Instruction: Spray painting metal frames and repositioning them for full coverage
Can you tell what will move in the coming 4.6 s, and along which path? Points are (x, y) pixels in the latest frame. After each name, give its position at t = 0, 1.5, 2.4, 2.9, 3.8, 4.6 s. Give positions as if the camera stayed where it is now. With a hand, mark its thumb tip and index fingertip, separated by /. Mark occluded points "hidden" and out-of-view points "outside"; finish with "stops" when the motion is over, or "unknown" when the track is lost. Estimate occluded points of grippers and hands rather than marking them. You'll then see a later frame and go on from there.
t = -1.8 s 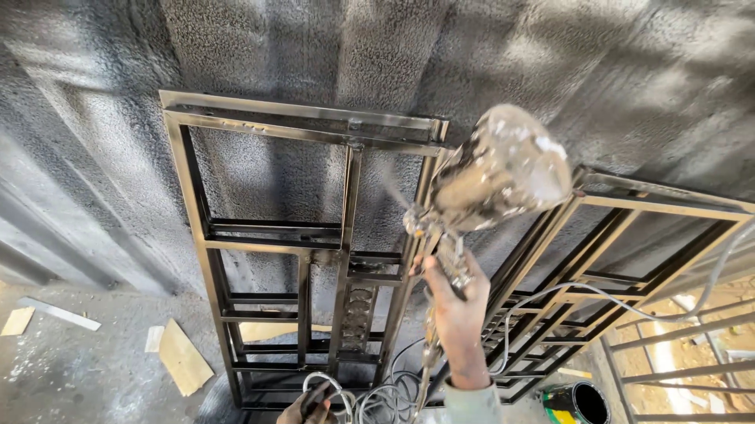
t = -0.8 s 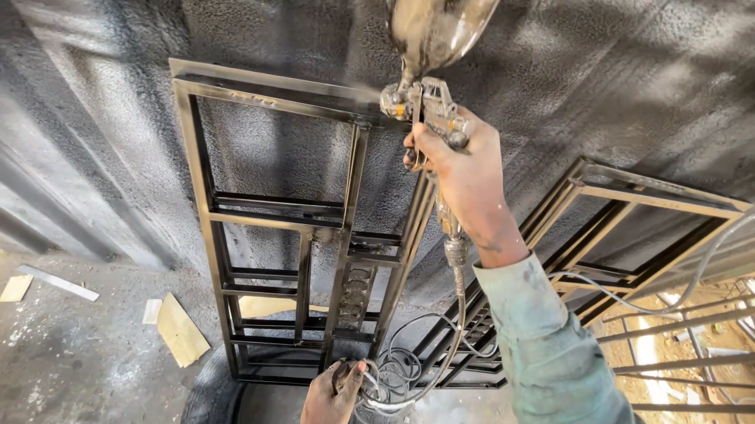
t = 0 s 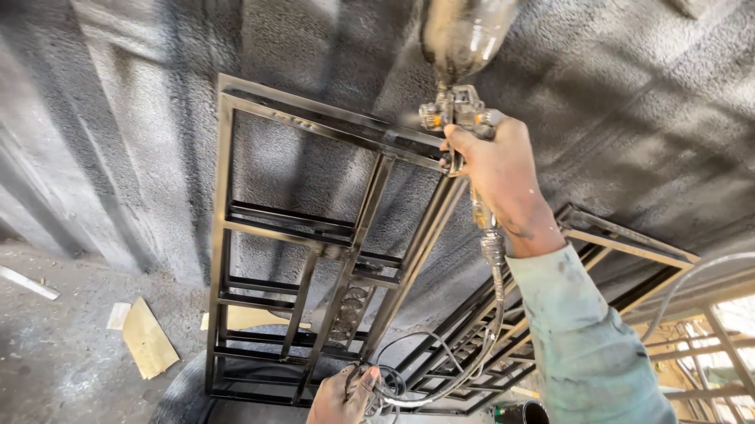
paint spray gun with metal cup: (460, 88) (446, 112) (425, 299) (176, 312) (139, 237) (502, 342)
coiled grey air hose: (401, 379) (381, 392) (346, 400) outside (148, 390) (347, 411)
left hand: (374, 368)/(374, 384) (353, 373)/(339, 398) (291, 404)/(295, 400) outside outside outside
right hand: (448, 129)/(444, 137) (434, 158)/(433, 163) (383, 356)/(388, 334) (160, 374)/(177, 346) (115, 291)/(145, 272) (482, 388)/(485, 368)

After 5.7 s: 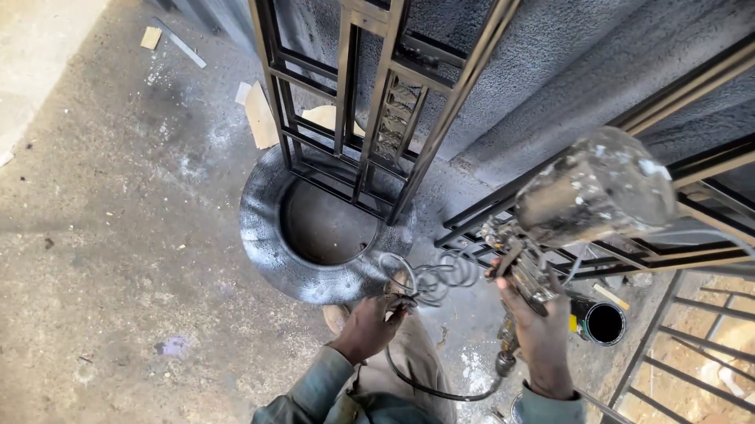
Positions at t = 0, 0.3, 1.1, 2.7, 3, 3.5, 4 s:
paint spray gun with metal cup: (549, 224) (463, 198) (411, 169) (374, 167) (380, 181) (380, 208) (387, 210)
coiled grey air hose: (431, 280) (409, 276) (440, 236) (429, 259) (423, 257) (410, 255) (415, 253)
left hand: (403, 313)/(409, 310) (375, 311)/(384, 301) (368, 303)/(376, 296) (338, 327)/(342, 322) (337, 320)/(338, 317) (345, 327)/(350, 321) (347, 325)/(350, 323)
right hand: (498, 283)/(507, 261) (434, 245)/(443, 228) (394, 206)/(398, 198) (359, 202)/(360, 197) (363, 211)/(363, 208) (364, 235)/(366, 228) (369, 237)/(374, 230)

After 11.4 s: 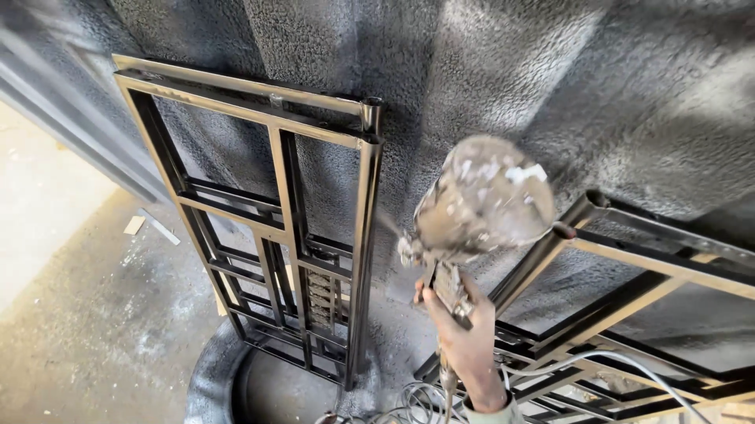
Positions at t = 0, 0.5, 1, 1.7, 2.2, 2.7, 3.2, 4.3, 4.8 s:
paint spray gun with metal cup: (460, 230) (498, 170) (530, 267) (412, 238) (371, 225) (387, 163) (364, 215) (389, 159) (393, 93)
right hand: (425, 297)/(427, 271) (454, 253)/(452, 237) (487, 339)/(479, 317) (388, 307)/(382, 299) (353, 284)/(357, 263) (354, 227)/(355, 212) (346, 272)/(348, 255) (356, 224)/(358, 205) (368, 178)/(368, 165)

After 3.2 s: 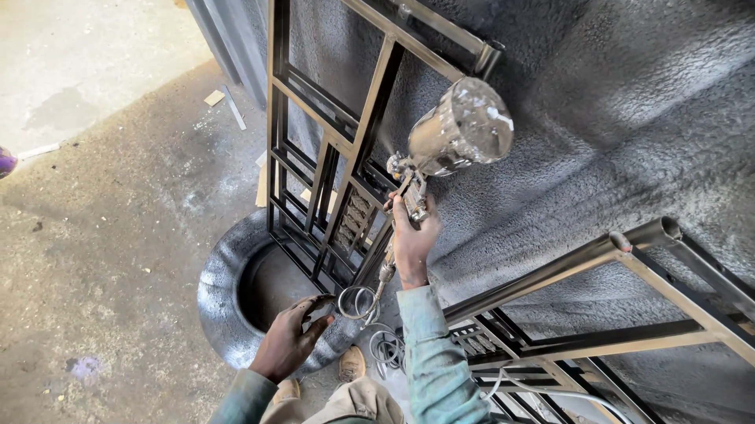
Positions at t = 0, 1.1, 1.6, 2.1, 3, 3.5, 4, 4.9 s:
paint spray gun with metal cup: (434, 155) (490, 104) (531, 34) (628, 150) (607, 373) (628, 409) (598, 366) (511, 270)
black metal grille frame: (340, 148) (340, 148) (340, 148) (340, 148) (350, 172) (349, 172) (315, 180) (177, 257)
left hand: (332, 317)/(335, 300) (325, 320)/(327, 300) (327, 315)/(330, 297) (316, 310)/(320, 295) (421, 67)/(453, 52) (408, 78)/(432, 62) (335, 102)/(377, 82) outside/(3, 200)
right hand: (395, 199)/(403, 186) (431, 153)/(441, 137) (466, 110)/(472, 98) (524, 195)/(549, 166) (533, 398)/(547, 381) outside/(561, 413) (531, 396)/(547, 382) (500, 305)/(472, 305)

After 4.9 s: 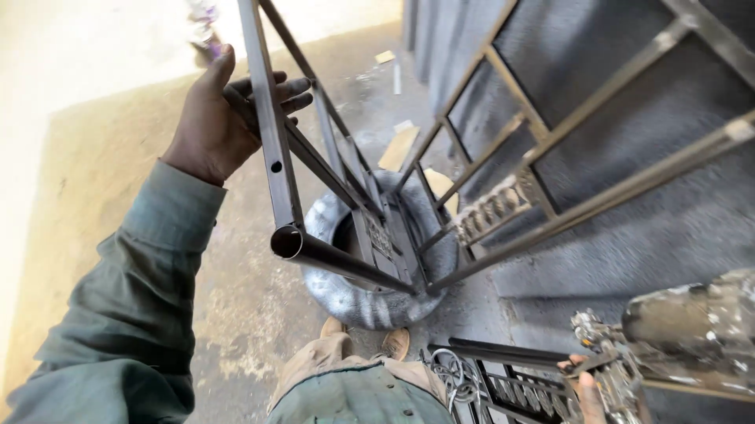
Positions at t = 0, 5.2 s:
black metal grille frame: (336, 177) outside
left hand: (229, 48)/(286, 77) outside

